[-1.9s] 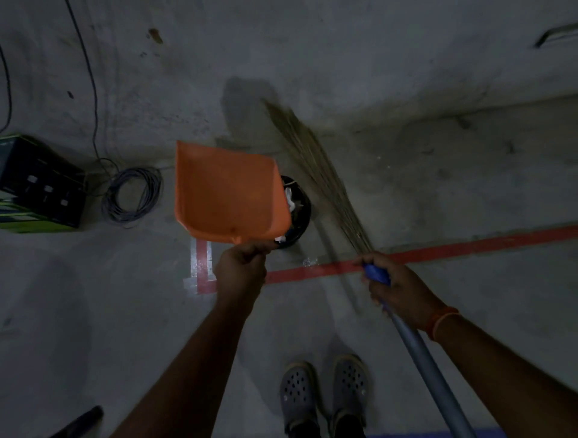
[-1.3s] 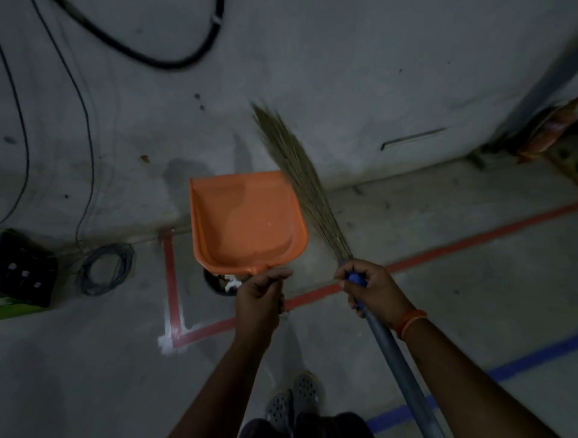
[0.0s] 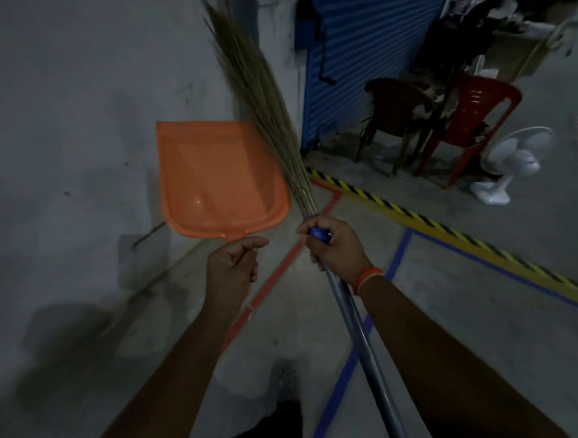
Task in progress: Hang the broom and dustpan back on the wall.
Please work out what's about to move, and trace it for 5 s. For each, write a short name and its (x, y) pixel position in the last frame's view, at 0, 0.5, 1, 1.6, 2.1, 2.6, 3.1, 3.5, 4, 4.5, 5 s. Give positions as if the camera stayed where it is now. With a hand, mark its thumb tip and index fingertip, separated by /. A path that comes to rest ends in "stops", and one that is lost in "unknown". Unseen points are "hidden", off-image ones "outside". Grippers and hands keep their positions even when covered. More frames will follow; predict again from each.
orange plastic dustpan: (221, 182) (305, 66) (337, 12) outside outside outside outside outside outside outside outside
grass broom with grey and blue handle: (317, 231) (362, 111) (375, 50) (365, 2) outside outside outside outside outside outside outside
left hand: (251, 250)/(265, 243) (318, 120)/(328, 112) (344, 57)/(348, 54) (331, 21)/(336, 18) outside/(338, 2) unknown
right hand: (307, 236)/(301, 234) (356, 115)/(353, 112) (369, 51)/(367, 49) (361, 3)/(358, 2) outside outside outside outside outside outside outside

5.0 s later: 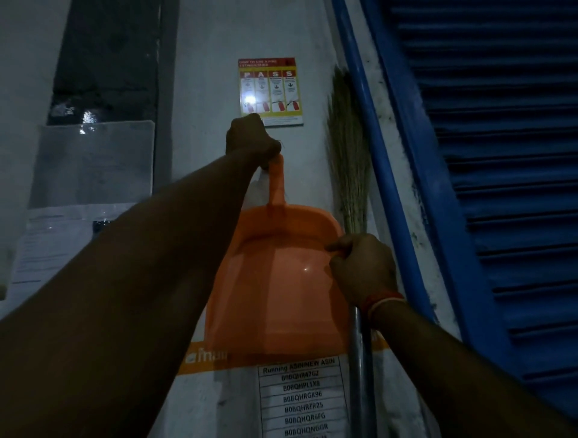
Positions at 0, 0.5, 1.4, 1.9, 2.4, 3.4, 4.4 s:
orange plastic dustpan: (278, 278) (290, 294) (296, 288) stops
grass broom with grey and blue handle: (356, 248) (368, 261) (450, 329) (439, 380) outside outside outside
left hand: (275, 145)/(260, 130) (272, 157)/(270, 145) outside outside outside outside (415, 342)/(424, 312)
right hand: (339, 254)/(329, 239) (349, 266)/(340, 250) (431, 326)/(409, 314) (561, 435)/outside outside outside outside

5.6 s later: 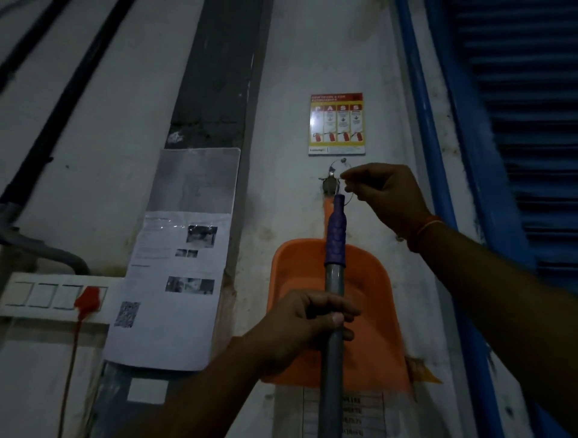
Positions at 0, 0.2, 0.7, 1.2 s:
grass broom with grey and blue handle: (331, 397) (334, 372) (340, 348) (331, 385)
left hand: (339, 316)/(355, 309) (342, 300)/(357, 295) (344, 278)/(356, 271) (336, 302)/(352, 294)
right hand: (352, 185)/(344, 173) (352, 179)/(346, 170) (340, 176)/(338, 176) (340, 195)/(338, 194)

